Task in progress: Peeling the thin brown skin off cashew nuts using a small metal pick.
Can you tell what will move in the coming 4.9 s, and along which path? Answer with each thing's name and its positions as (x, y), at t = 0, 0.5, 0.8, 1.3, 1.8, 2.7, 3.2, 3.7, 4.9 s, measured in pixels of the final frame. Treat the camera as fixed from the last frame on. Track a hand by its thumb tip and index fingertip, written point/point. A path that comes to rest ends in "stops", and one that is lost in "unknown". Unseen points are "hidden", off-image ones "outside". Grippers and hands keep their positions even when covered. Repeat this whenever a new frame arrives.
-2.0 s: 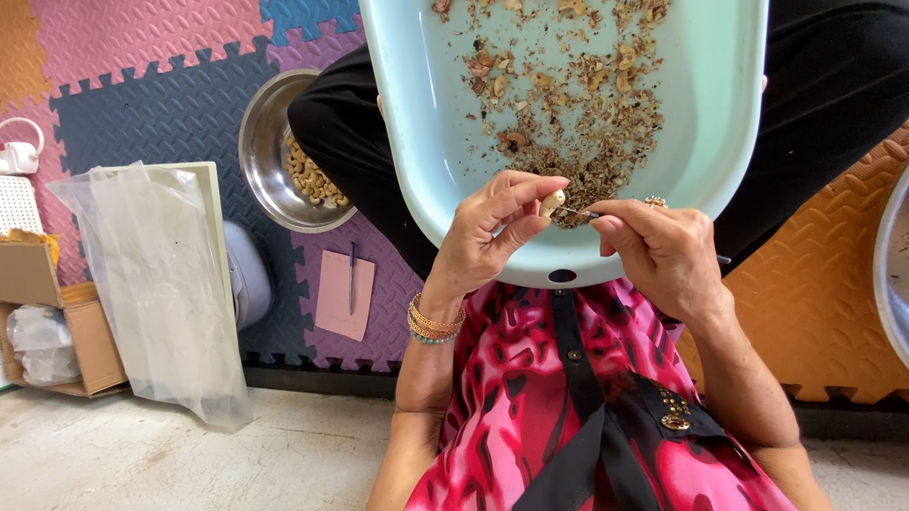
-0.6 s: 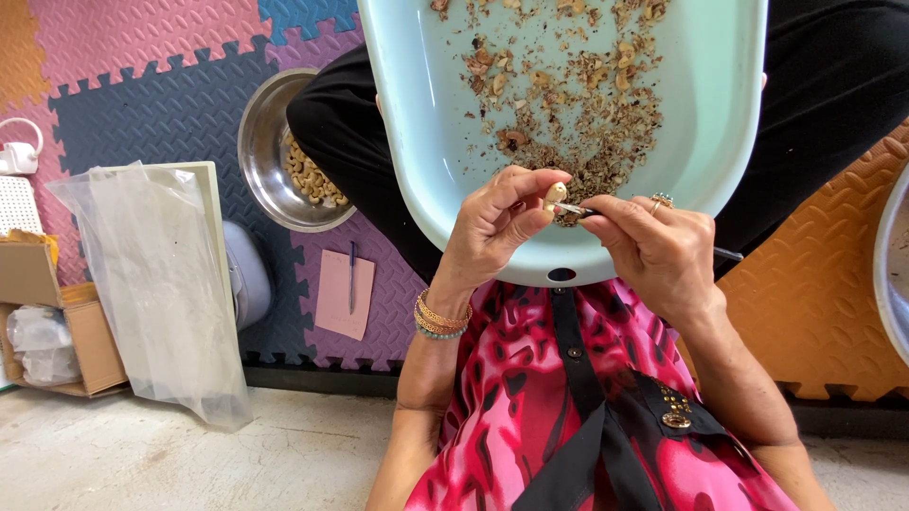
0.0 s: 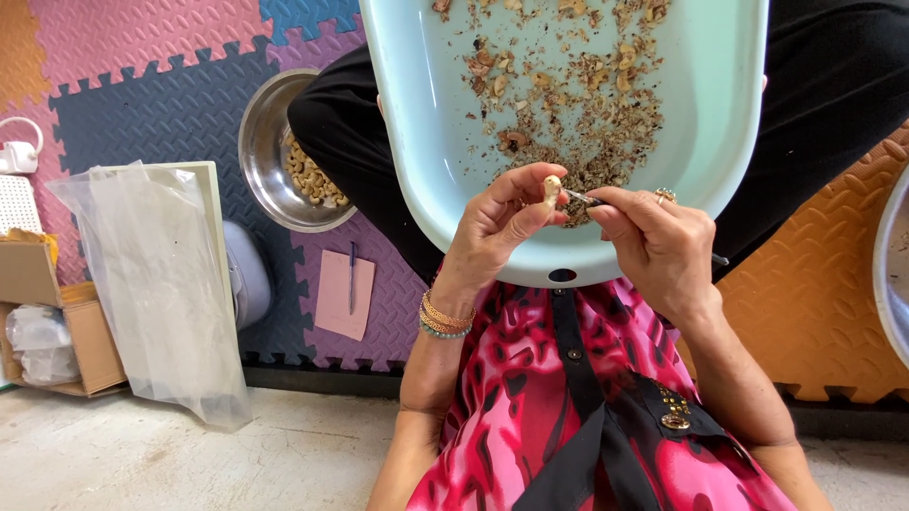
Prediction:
left hand: (547, 209)/(558, 167) (544, 205)/(558, 168) (545, 205)/(556, 166) (548, 202)/(557, 163) (547, 201)/(559, 167) (548, 203)/(563, 175) (552, 200)/(549, 182) (553, 200)/(548, 184) (551, 202)/(546, 189)

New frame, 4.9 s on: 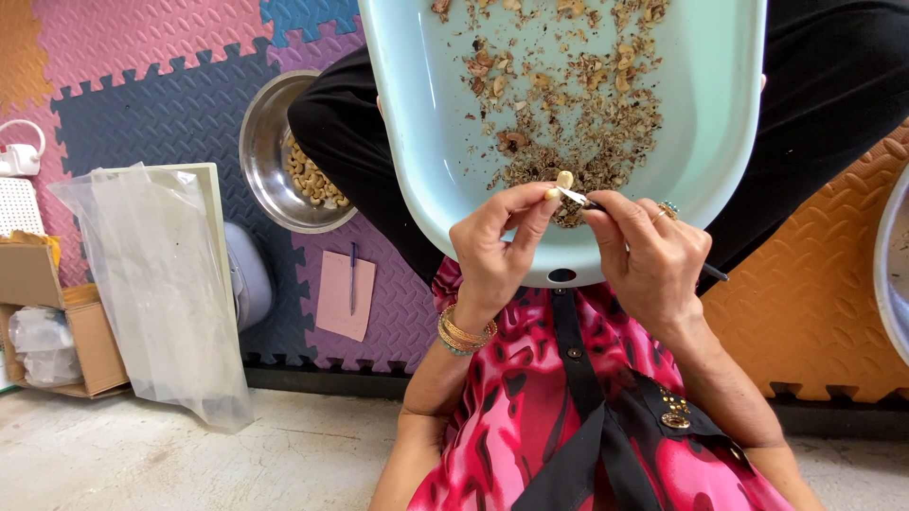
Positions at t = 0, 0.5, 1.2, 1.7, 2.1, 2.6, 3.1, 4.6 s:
small metal pick with black handle: (594, 206) (608, 191) (609, 175) (603, 153) (597, 113) (585, 56) (576, 11) outside
pale cashew nut: (560, 185) (570, 194) (504, 165) hidden hidden hidden hidden hidden
left hand: (551, 202)/(546, 188) (549, 195)/(560, 194) (474, 165)/(484, 155) (273, 127)/(232, 108) (247, 171)/(232, 136) outside outside outside
right hand: (596, 209)/(593, 195) (580, 201)/(580, 180) (593, 165)/(571, 159) (589, 148)/(567, 139) (586, 109)/(565, 105) (573, 56)/(552, 57) (565, 32)/(541, 47) outside

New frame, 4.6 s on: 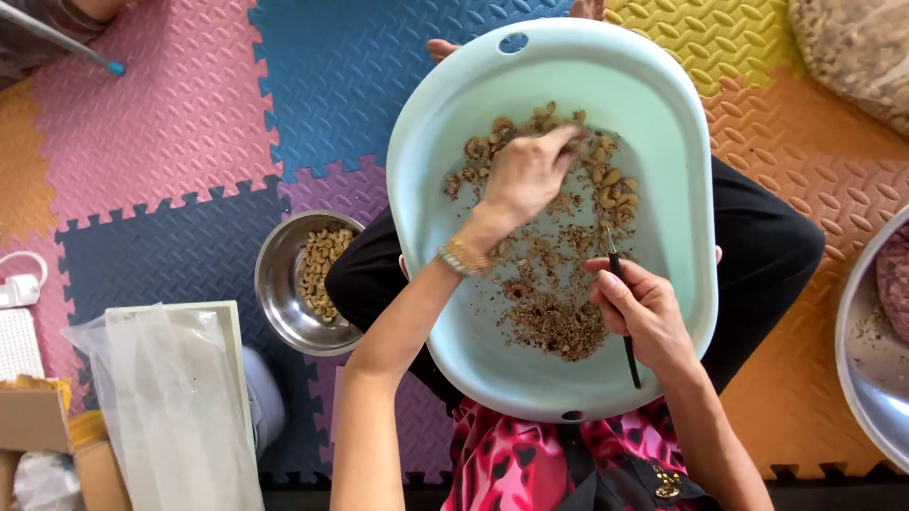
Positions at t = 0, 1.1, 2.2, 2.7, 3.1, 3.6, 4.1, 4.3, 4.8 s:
small metal pick with black handle: (616, 275) (623, 280) (596, 265) (564, 299) (569, 298) (569, 287) (567, 279) (576, 277) (576, 286)
cashew nut with brown skin patches: hidden (566, 282) (538, 265) (538, 276) (545, 276) (547, 267) (534, 261) (536, 258) (548, 271)
left hand: (572, 153)/(579, 139) (553, 293)/(556, 265) (528, 281)/(531, 253) (527, 293)/(532, 262) (536, 296)/(539, 264) (539, 287)/(540, 258) (533, 282)/(529, 254) (523, 275)/(523, 246) (537, 286)/(544, 260)
right hand: (608, 275)/(591, 266) (573, 282)/(578, 269) (600, 269)/(574, 255) (575, 306)/(561, 289) (581, 305)/(568, 287) (582, 291)/(569, 279) (579, 285)/(568, 270) (585, 284)/(572, 273) (582, 291)/(571, 284)

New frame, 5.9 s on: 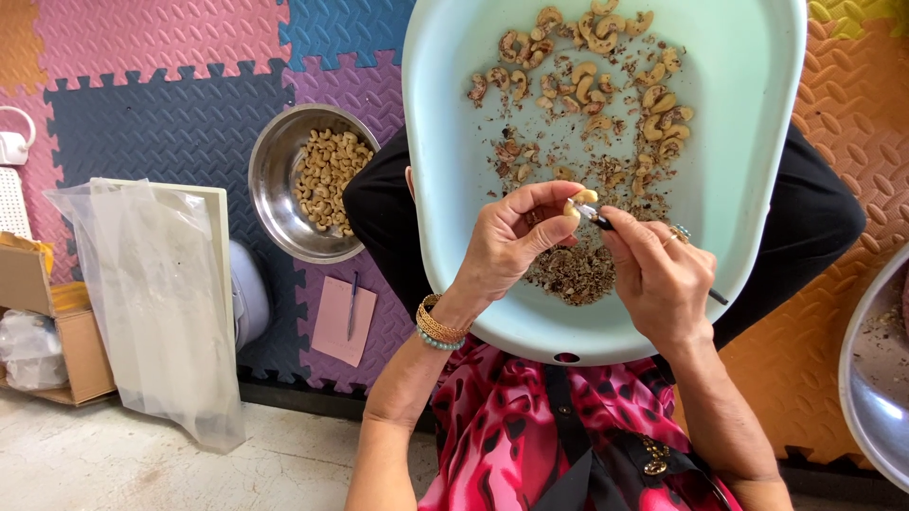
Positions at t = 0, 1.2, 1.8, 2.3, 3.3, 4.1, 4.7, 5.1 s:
right hand: (617, 228)/(608, 211) (614, 225)/(603, 209) (626, 226)/(607, 215) (621, 239)/(607, 230) (610, 234)/(601, 218) (618, 234)/(599, 229) (619, 242)/(606, 227) (619, 238)/(608, 220)

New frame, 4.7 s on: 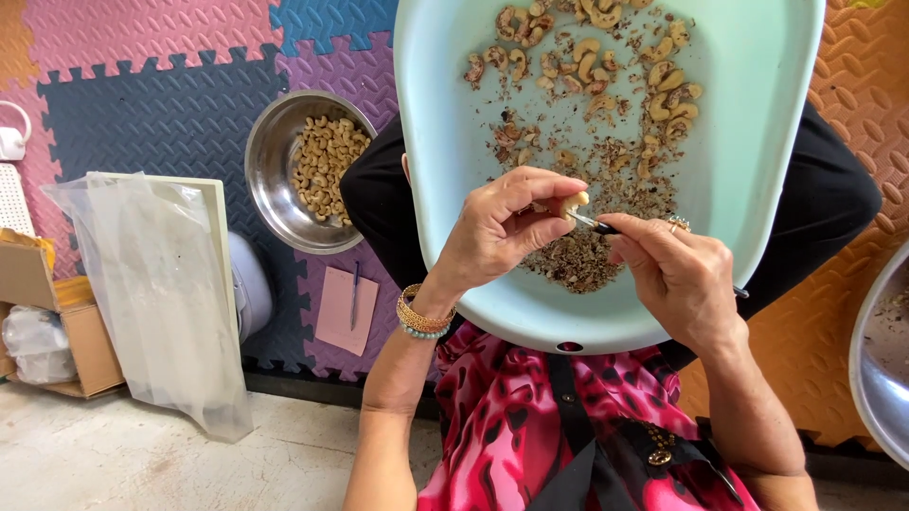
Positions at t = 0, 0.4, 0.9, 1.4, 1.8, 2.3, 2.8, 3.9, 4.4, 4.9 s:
cashew nut with brown skin patches: (574, 202) (570, 205) (567, 210) (570, 205) (569, 204) (571, 208) (570, 226) (578, 209) (573, 188) (572, 194)
left hand: (569, 224)/(577, 185) (567, 225)/(575, 189) (568, 232)/(572, 194) (567, 230)/(567, 190) (566, 229)/(566, 190) (556, 226)/(567, 197) (552, 232)/(570, 214) (564, 228)/(570, 189) (561, 210)/(555, 179) (571, 213)/(559, 192)

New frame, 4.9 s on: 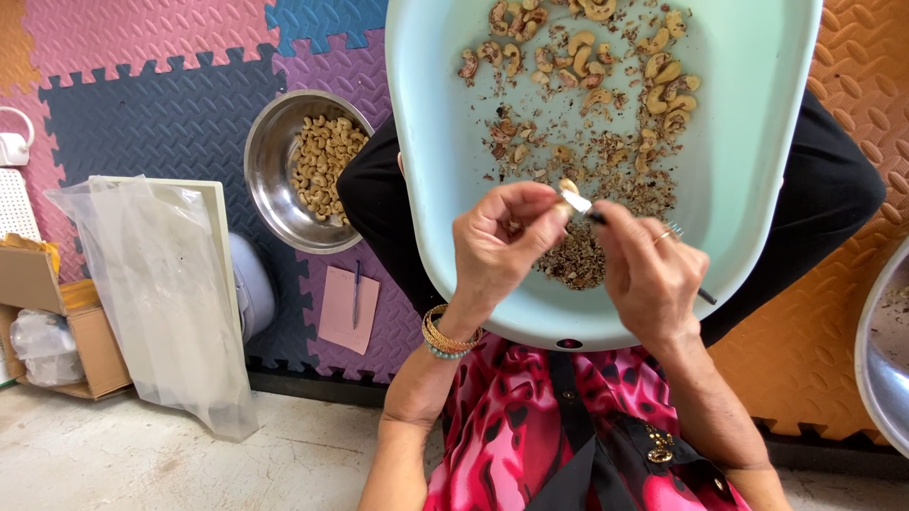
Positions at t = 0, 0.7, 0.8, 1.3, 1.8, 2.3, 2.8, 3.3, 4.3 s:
small metal pick with black handle: (596, 216) (595, 221) (594, 220) (608, 201) (601, 225) (614, 207) (596, 226) (600, 218) (601, 229)
cashew nut with brown skin patches: (567, 194) (569, 182) (568, 181) (585, 208) (571, 190) (569, 200) (568, 185) (571, 190) (567, 193)
left hand: (565, 213)/(553, 192) (553, 206)/(550, 194) (553, 206)/(550, 194) (572, 229)/(571, 218) (564, 214)/(549, 207) (562, 221)/(545, 216) (558, 207)/(544, 205) (565, 214)/(550, 211) (558, 211)/(544, 195)
right hand: (612, 224)/(600, 204) (606, 226)/(593, 207) (606, 227)/(593, 208) (620, 207)/(610, 190) (613, 232)/(603, 215) (627, 213)/(613, 194) (608, 235)/(594, 218) (611, 224)/(601, 202) (613, 234)/(602, 216)

